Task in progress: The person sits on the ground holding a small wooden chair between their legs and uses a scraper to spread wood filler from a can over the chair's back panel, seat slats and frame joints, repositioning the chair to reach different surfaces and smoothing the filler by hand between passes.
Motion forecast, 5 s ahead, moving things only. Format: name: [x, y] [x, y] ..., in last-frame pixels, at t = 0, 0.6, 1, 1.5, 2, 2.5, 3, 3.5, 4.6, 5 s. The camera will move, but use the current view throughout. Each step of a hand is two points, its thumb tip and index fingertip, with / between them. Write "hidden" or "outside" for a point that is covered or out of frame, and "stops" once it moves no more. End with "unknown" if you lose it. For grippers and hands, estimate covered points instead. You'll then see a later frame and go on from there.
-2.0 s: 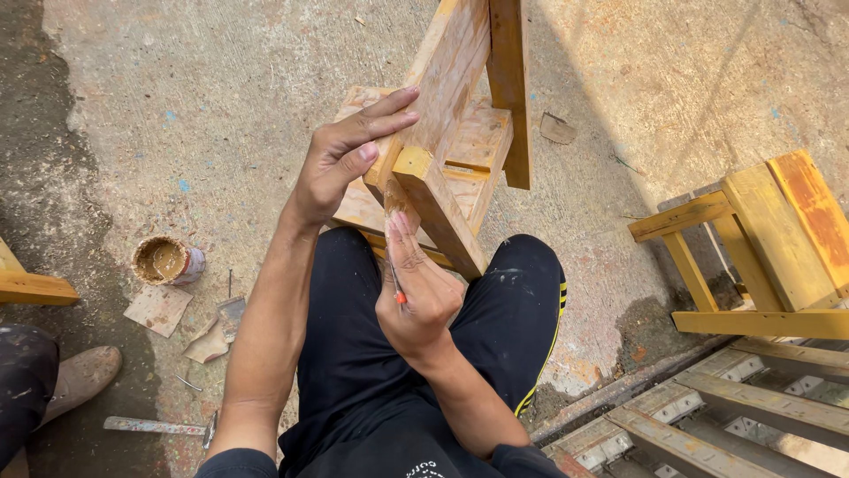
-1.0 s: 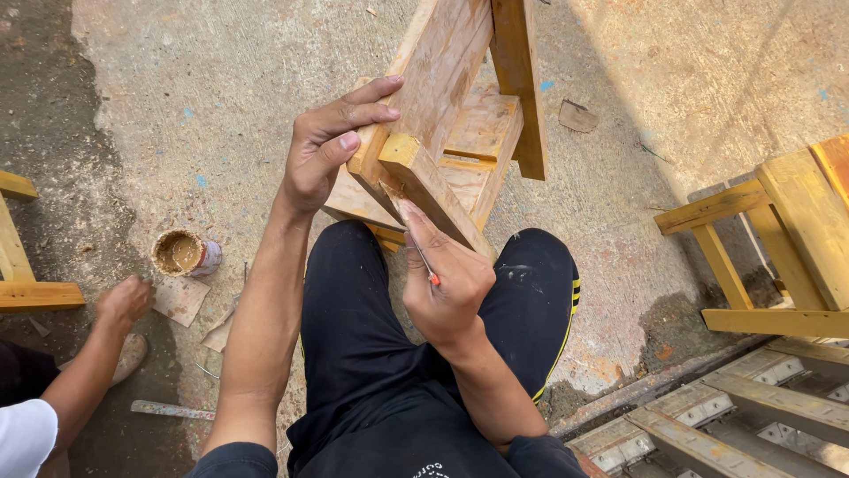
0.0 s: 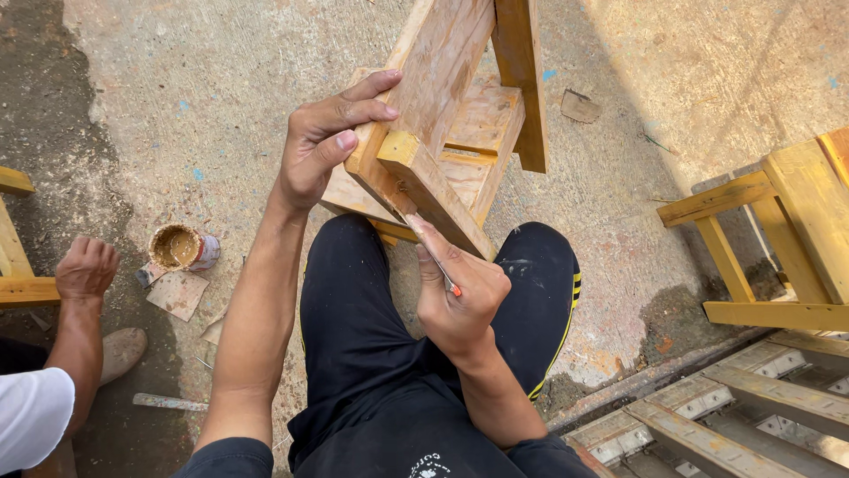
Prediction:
metal scraper with orange handle: [428, 250] [422, 252] [371, 275] [386, 260] [428, 218] [425, 229] [430, 222] [432, 238] [512, 220] [457, 229]
right hand: [417, 243]/[418, 220] [414, 241]/[415, 220] [376, 267]/[372, 246] [392, 254]/[389, 231] [425, 217]/[426, 192] [420, 225]/[419, 200] [429, 220]/[429, 197] [424, 230]/[425, 207] [514, 225]/[520, 199] [454, 229]/[461, 206]

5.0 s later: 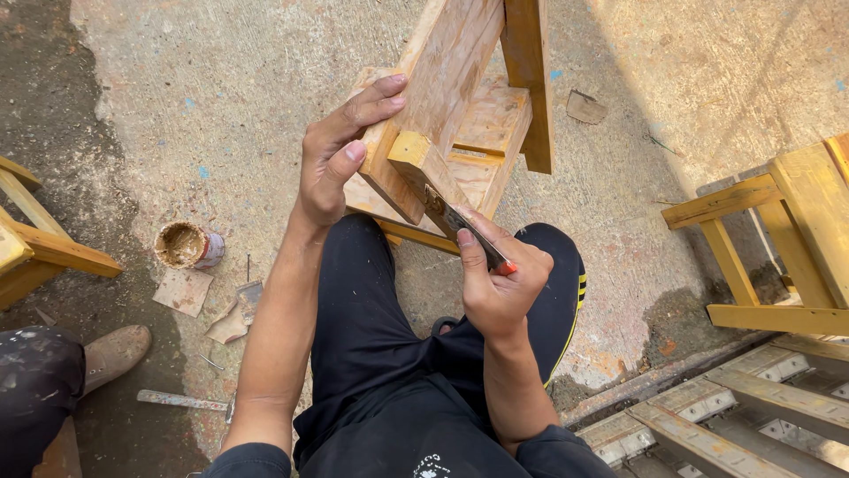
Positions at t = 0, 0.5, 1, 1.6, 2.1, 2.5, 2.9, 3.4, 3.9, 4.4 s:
metal scraper with orange handle: [467, 230] [483, 248] [410, 257] [449, 248] [455, 244] [424, 275] [451, 250] [515, 249] [546, 221] [538, 206]
left hand: [362, 148]/[400, 104] [363, 147]/[401, 106] [364, 145]/[402, 107] [364, 144]/[402, 104] [360, 146]/[397, 106] [362, 147]/[398, 108] [365, 148]/[402, 108] [381, 168]/[380, 105] [425, 203]/[411, 177] [444, 216]/[447, 192]
right hand: [464, 229]/[471, 207] [478, 245]/[484, 226] [411, 256]/[416, 230] [440, 241]/[444, 222] [445, 241]/[449, 222] [422, 271]/[422, 254] [443, 248]/[447, 228] [531, 245]/[516, 234] [603, 220]/[560, 210] [579, 204]/[551, 204]

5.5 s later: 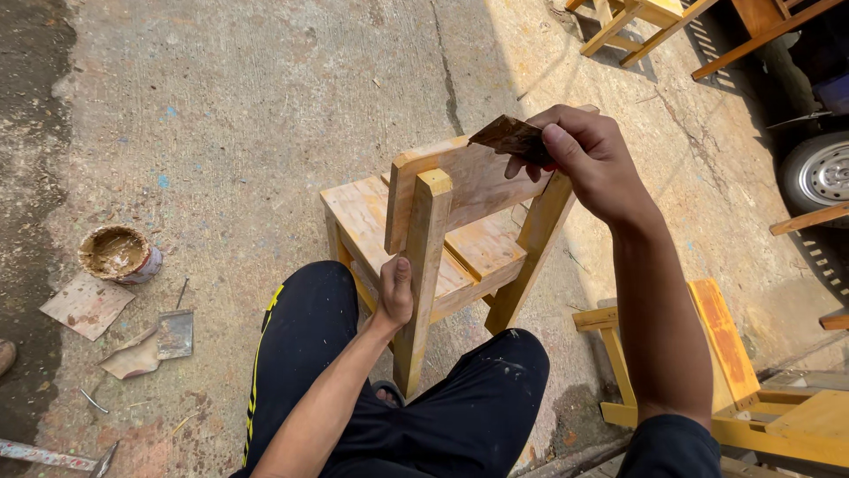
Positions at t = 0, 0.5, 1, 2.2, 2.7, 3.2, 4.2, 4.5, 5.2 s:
small sanded wooden chair: [451, 239] [452, 261] [450, 257] [442, 246] stops
metal scraper with orange handle: [515, 139] [514, 184] [498, 179] [477, 170] [441, 169] [465, 145] [461, 145] [439, 174] [471, 123]
left hand: [402, 260]/[407, 279] [416, 285]/[408, 305] [413, 277]/[408, 298] [412, 264]/[412, 287] [411, 265]/[412, 287] [410, 260]/[411, 283] [404, 254]/[409, 277] [405, 255]/[409, 277] [408, 259]/[410, 282]
right hand: [544, 132]/[518, 146] [539, 170]/[513, 183] [510, 180]/[491, 174] [487, 163]/[487, 151] [475, 160]/[468, 154] [501, 138]/[493, 129] [480, 144]/[485, 133] [462, 167]/[457, 151] [462, 130]/[467, 106]

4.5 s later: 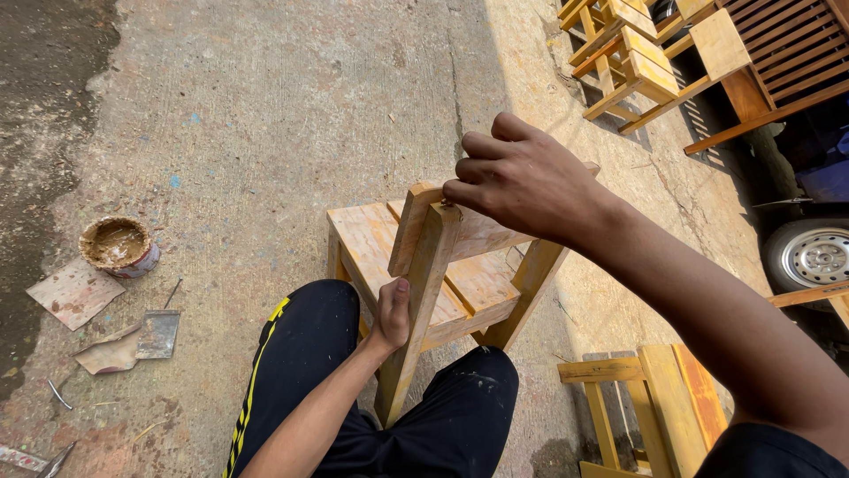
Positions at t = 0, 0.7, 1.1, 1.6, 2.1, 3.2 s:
small sanded wooden chair: [435, 276] [437, 275] [438, 278] [440, 277] [441, 286] [480, 274]
metal scraper with orange handle: [448, 203] [483, 160] [448, 211] [505, 133] [541, 175] [569, 347]
left hand: [403, 278]/[404, 302] [406, 283]/[404, 307] [410, 291]/[406, 313] [411, 291]/[407, 314] [410, 299]/[404, 324] [403, 226]/[421, 219]
right hand: [470, 199]/[468, 184] [475, 165]/[482, 145] [479, 206]/[481, 195] [521, 125]/[545, 143] [542, 170]/[575, 171] [586, 339]/[569, 330]

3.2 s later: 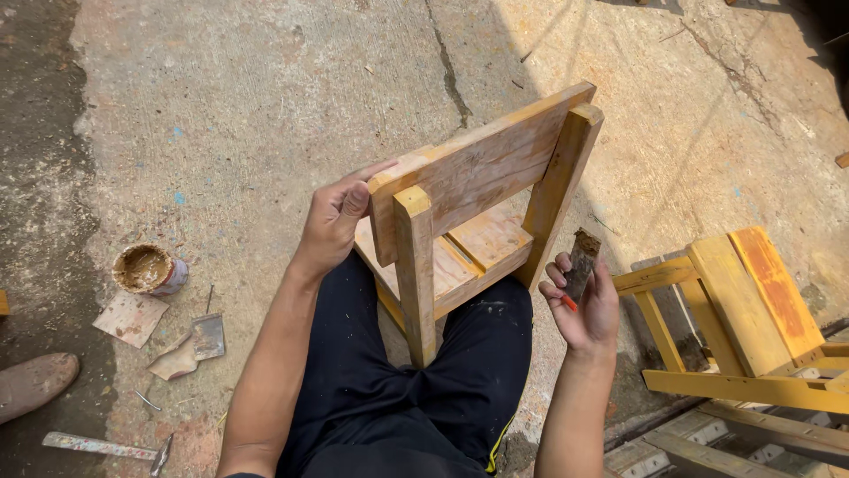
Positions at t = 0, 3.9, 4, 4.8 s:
small sanded wooden chair: [458, 219] hidden [414, 212] [416, 195]
metal scraper with orange handle: [580, 268] [536, 255] [530, 253] [507, 248]
right hand: [597, 256]/[578, 251] [544, 252]/[570, 241] [535, 253]/[564, 239] [504, 244]/[529, 231]

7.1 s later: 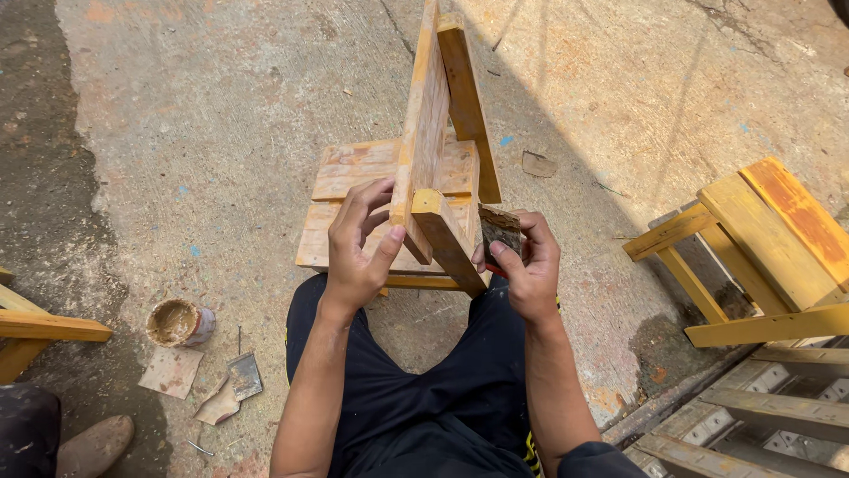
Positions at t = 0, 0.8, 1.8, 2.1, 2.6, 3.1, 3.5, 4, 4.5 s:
small sanded wooden chair: [418, 193] [415, 200] [438, 208] [445, 195] [384, 220] [387, 219] [390, 215] [386, 220] [381, 217]
metal scraper with orange handle: [500, 239] [519, 250] [553, 188] [573, 139] [502, 129] [509, 138] [507, 142] [507, 143] [508, 150]
left hand: [403, 224]/[392, 180] [386, 215]/[395, 170] [313, 200]/[328, 217] [321, 195]/[334, 212] [241, 233]/[261, 244] [248, 222]/[265, 239] [250, 220]/[211, 224] [474, 194]/[435, 143] [469, 192]/[436, 148]
right hand: [496, 244]/[501, 228] [543, 249]/[518, 234] [506, 180]/[562, 170] [523, 135]/[575, 121] [464, 128]/[496, 115] [478, 131]/[502, 127] [476, 136]/[500, 134] [489, 139]/[497, 134] [492, 179]/[501, 137]

